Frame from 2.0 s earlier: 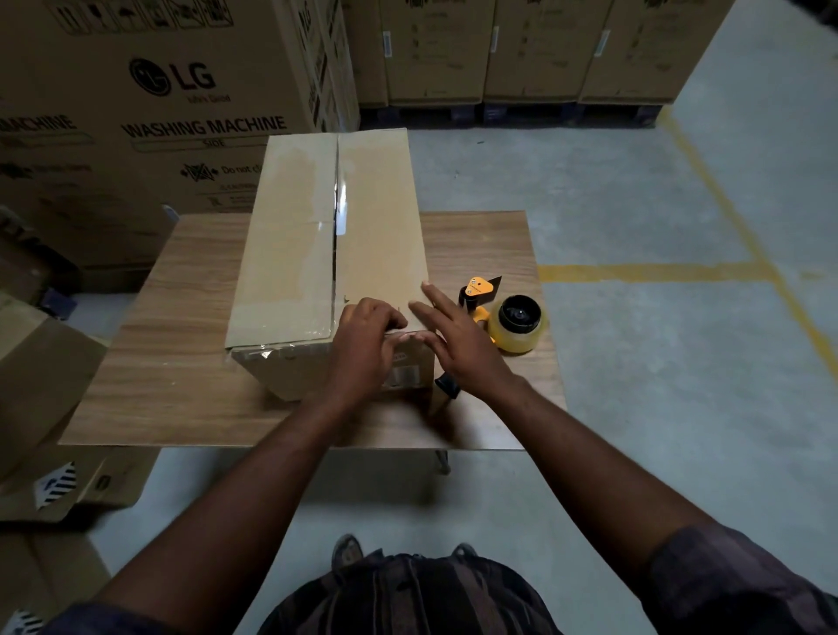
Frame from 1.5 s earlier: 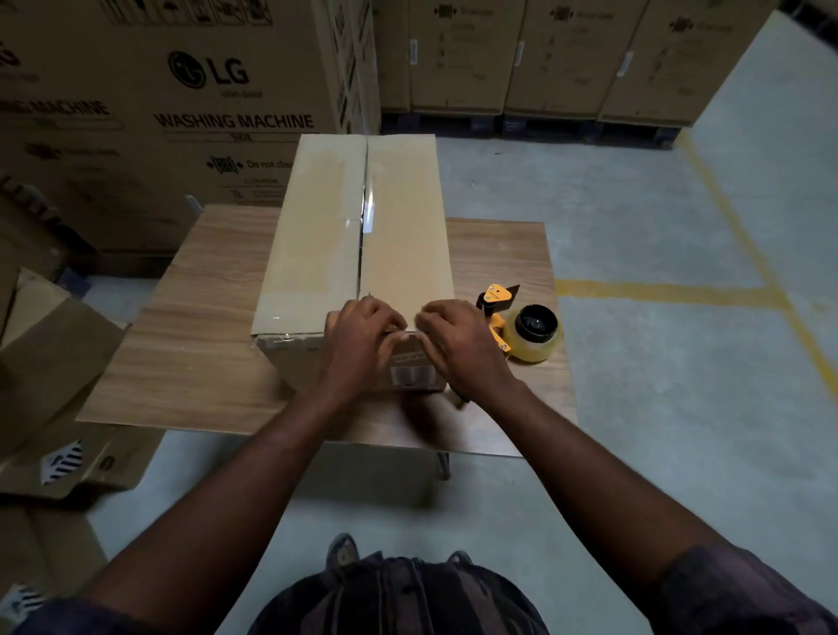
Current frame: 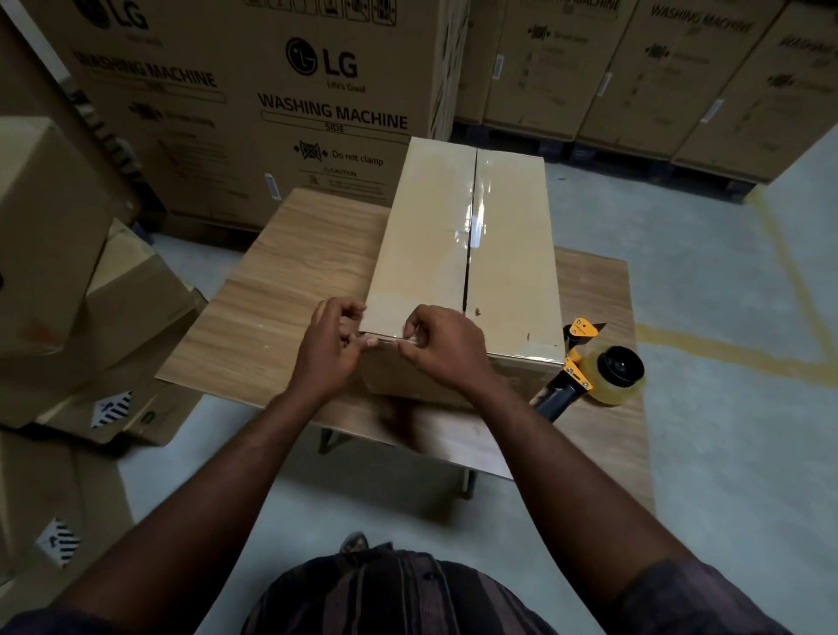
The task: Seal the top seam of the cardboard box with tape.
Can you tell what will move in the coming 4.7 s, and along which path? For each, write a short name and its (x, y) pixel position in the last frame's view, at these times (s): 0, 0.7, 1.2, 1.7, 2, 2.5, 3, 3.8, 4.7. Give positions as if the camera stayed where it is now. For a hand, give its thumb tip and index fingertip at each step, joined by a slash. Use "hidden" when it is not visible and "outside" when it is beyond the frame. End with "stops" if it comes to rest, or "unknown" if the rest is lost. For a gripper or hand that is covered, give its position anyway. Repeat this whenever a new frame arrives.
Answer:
brown cardboard box: (469, 268) (469, 268) (469, 264) (393, 280) (388, 285) (394, 276) (408, 271) (392, 271) (407, 261)
left hand: (371, 340)/(363, 309) (347, 361)/(345, 321) (404, 317)/(406, 287) (466, 393)/(448, 345) (423, 383)/(423, 333) (428, 344)/(436, 300) (339, 316)/(322, 262) (298, 282)/(300, 262) (369, 343)/(366, 309)
right hand: (400, 344)/(409, 338) (396, 352)/(394, 329) (463, 362)/(527, 332) (500, 268)/(518, 280) (423, 342)/(462, 301) (538, 352)/(518, 306) (464, 336)/(510, 301) (261, 365)/(315, 287) (414, 362)/(425, 308)

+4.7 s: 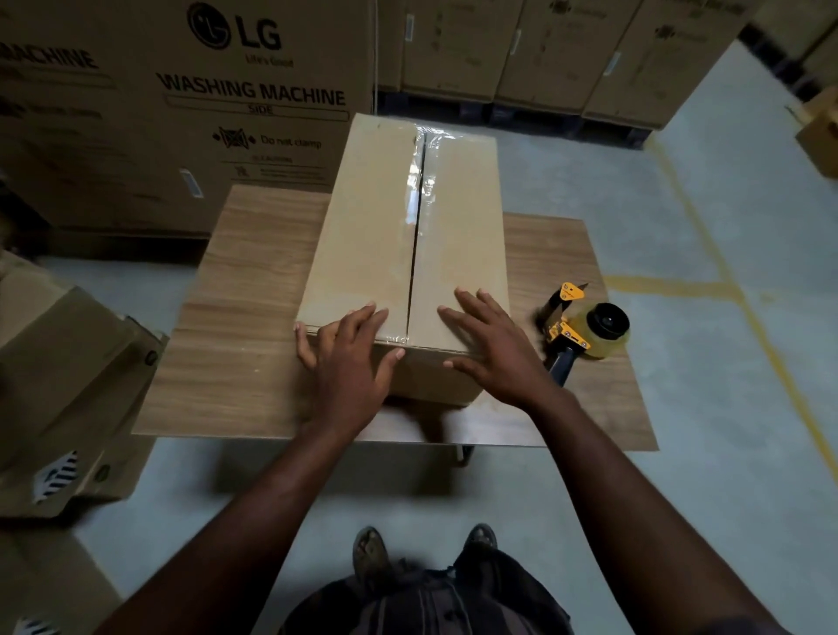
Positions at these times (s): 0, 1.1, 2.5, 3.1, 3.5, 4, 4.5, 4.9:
orange and black tape dispenser with clear tape roll: (580, 330) (580, 327) (597, 205) (466, 240) (383, 293) (392, 289) (392, 286) (389, 294)
left hand: (398, 350)/(385, 315) (580, 379)/(586, 364) (550, 203)/(573, 231) (390, 253)/(433, 267) (322, 333)/(331, 321) (294, 324)/(293, 335) (302, 328)/(303, 336) (312, 365)/(319, 376)
right hand: (444, 360)/(444, 303) (576, 352)/(583, 352) (614, 234)/(605, 248) (486, 293)/(506, 259) (408, 348)/(438, 319) (412, 347)/(450, 324) stops

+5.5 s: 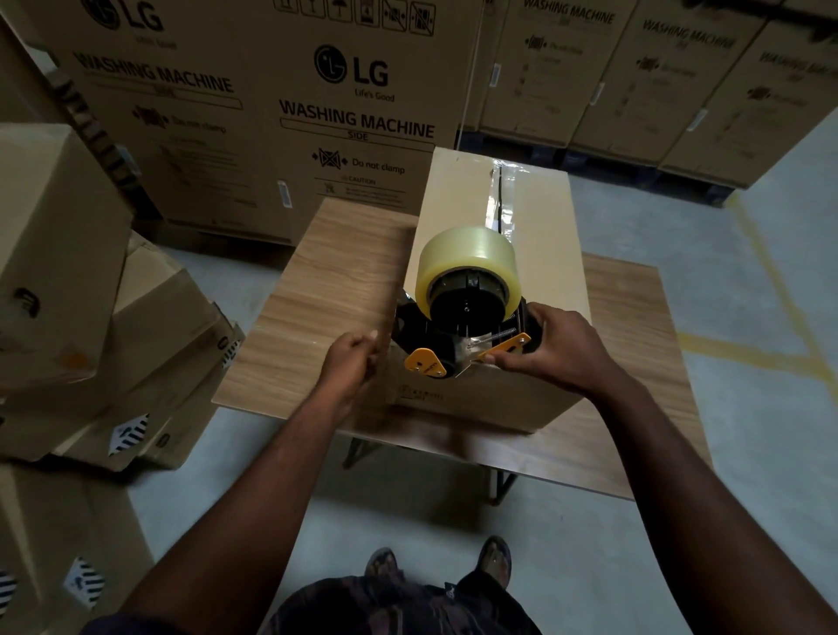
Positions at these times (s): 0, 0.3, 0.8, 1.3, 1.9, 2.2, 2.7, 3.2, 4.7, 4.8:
orange and black tape dispenser with clear tape roll: (462, 306) (461, 313) (498, 327) (540, 334) (622, 357) (618, 356) (634, 365) (650, 380) (618, 420) (631, 413)
left hand: (374, 336)/(381, 338) (398, 335)/(397, 318) (396, 329)/(396, 324) (460, 390)/(468, 338) (476, 376)/(469, 336) (535, 402)/(536, 348) (539, 403)/(549, 358) (575, 411)/(584, 366) (608, 404)/(585, 368) (614, 404)/(586, 372)
right hand: (487, 354)/(505, 329) (485, 358)/(502, 341) (532, 372)/(544, 345) (581, 381)/(577, 352) (641, 407)/(652, 383) (628, 407)/(635, 389) (640, 418)/(649, 397) (659, 431)/(670, 422) (625, 455)/(659, 483) (628, 440)/(653, 473)

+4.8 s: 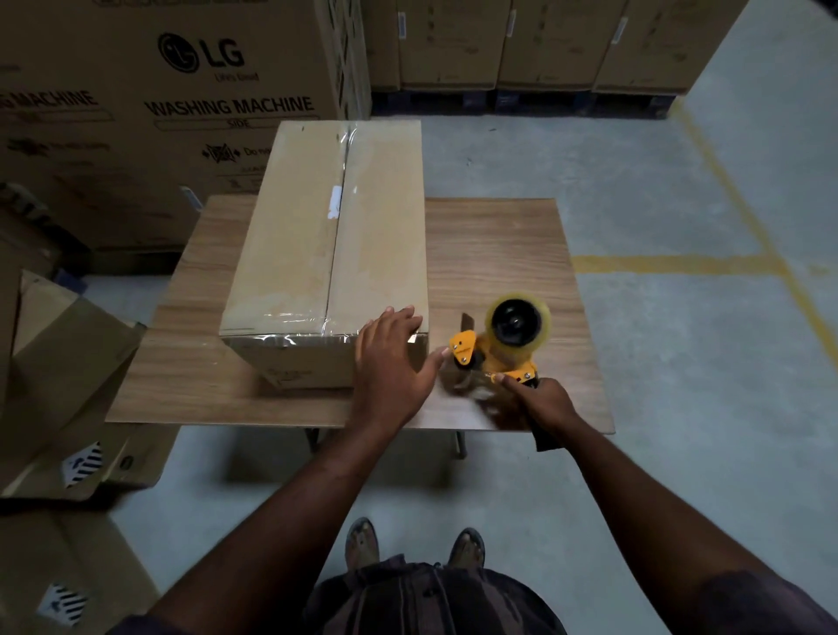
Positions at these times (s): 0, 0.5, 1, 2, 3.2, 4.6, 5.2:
left hand: (443, 348)/(418, 323) (415, 345)/(414, 317) (425, 350)/(420, 323) (390, 346)/(390, 318) (301, 339)/(298, 321) (240, 375)/(213, 341) (276, 368)/(264, 307)
right hand: (497, 378)/(521, 404) (497, 340)/(483, 367) (457, 310)/(474, 300) (424, 347)/(412, 304) (317, 332)/(329, 321) (266, 346)/(249, 326) (274, 354)/(279, 304)

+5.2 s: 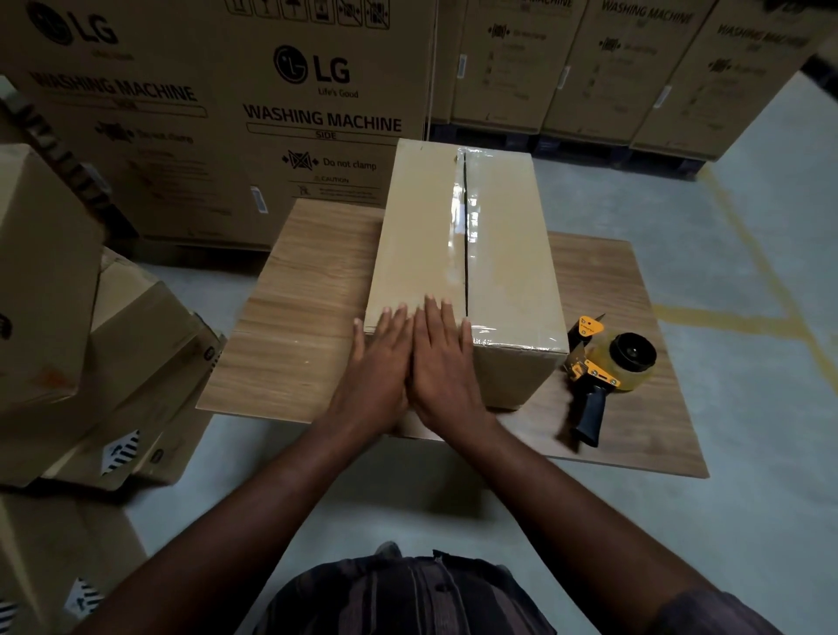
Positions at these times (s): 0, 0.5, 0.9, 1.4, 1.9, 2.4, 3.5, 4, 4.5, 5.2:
brown cardboard box: (465, 268) (465, 268) (466, 269) (464, 267) (463, 265) (463, 263) (463, 295) (539, 337) (778, 437) outside
left hand: (412, 372)/(411, 310) (383, 345)/(372, 313) (397, 313)/(368, 291) (409, 282)/(373, 253) (424, 202)/(400, 194) (422, 196)/(410, 193) (389, 229)/(393, 198) (468, 263)/(467, 232) (753, 376)/(741, 336) outside
right hand: (412, 358)/(421, 309) (528, 355)/(560, 331) (523, 326)/(561, 313) (523, 266)/(546, 273) (516, 203)/(535, 222) (514, 203)/(516, 215) (533, 221)/(530, 236) (644, 277)/(632, 278) outside outside

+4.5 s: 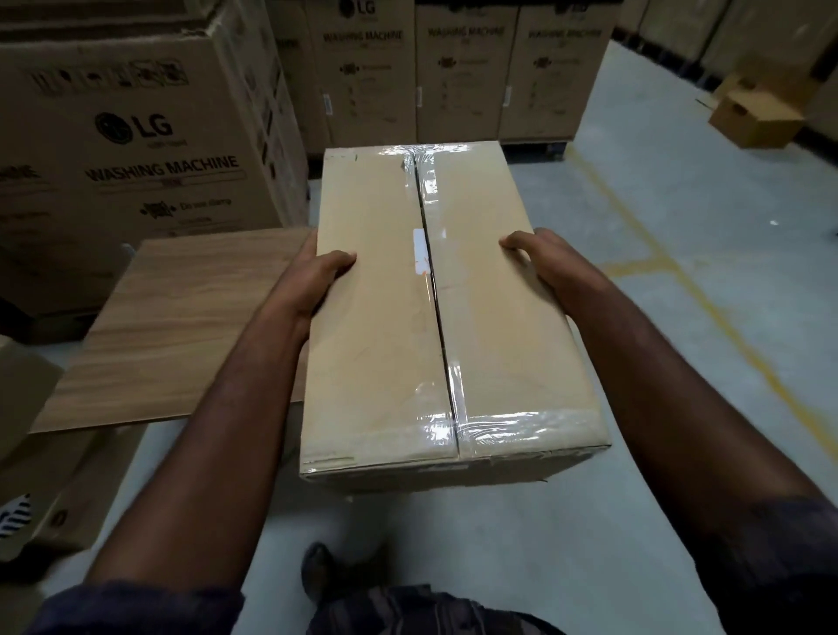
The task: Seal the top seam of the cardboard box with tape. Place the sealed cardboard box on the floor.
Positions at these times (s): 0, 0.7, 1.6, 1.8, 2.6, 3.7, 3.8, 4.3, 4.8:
brown cardboard box: (439, 312) (583, 292) (619, 261) (607, 279) (550, 347) (545, 362) stops
left hand: (352, 261)/(351, 238) (526, 249)/(511, 228) (585, 244)/(561, 239) (576, 266)/(559, 260) (528, 343)/(517, 336) (568, 354)/(544, 349) (585, 337)/(561, 333) (640, 334)/(605, 328) (630, 478)/(598, 473)
right hand: (504, 240)/(506, 246) (637, 240)/(626, 243) (661, 234)/(660, 237) (643, 256)/(640, 258) (576, 333)/(576, 333) (608, 347)/(613, 350) (617, 333)/(621, 338) (648, 328)/(643, 327) (642, 461)/(625, 442)

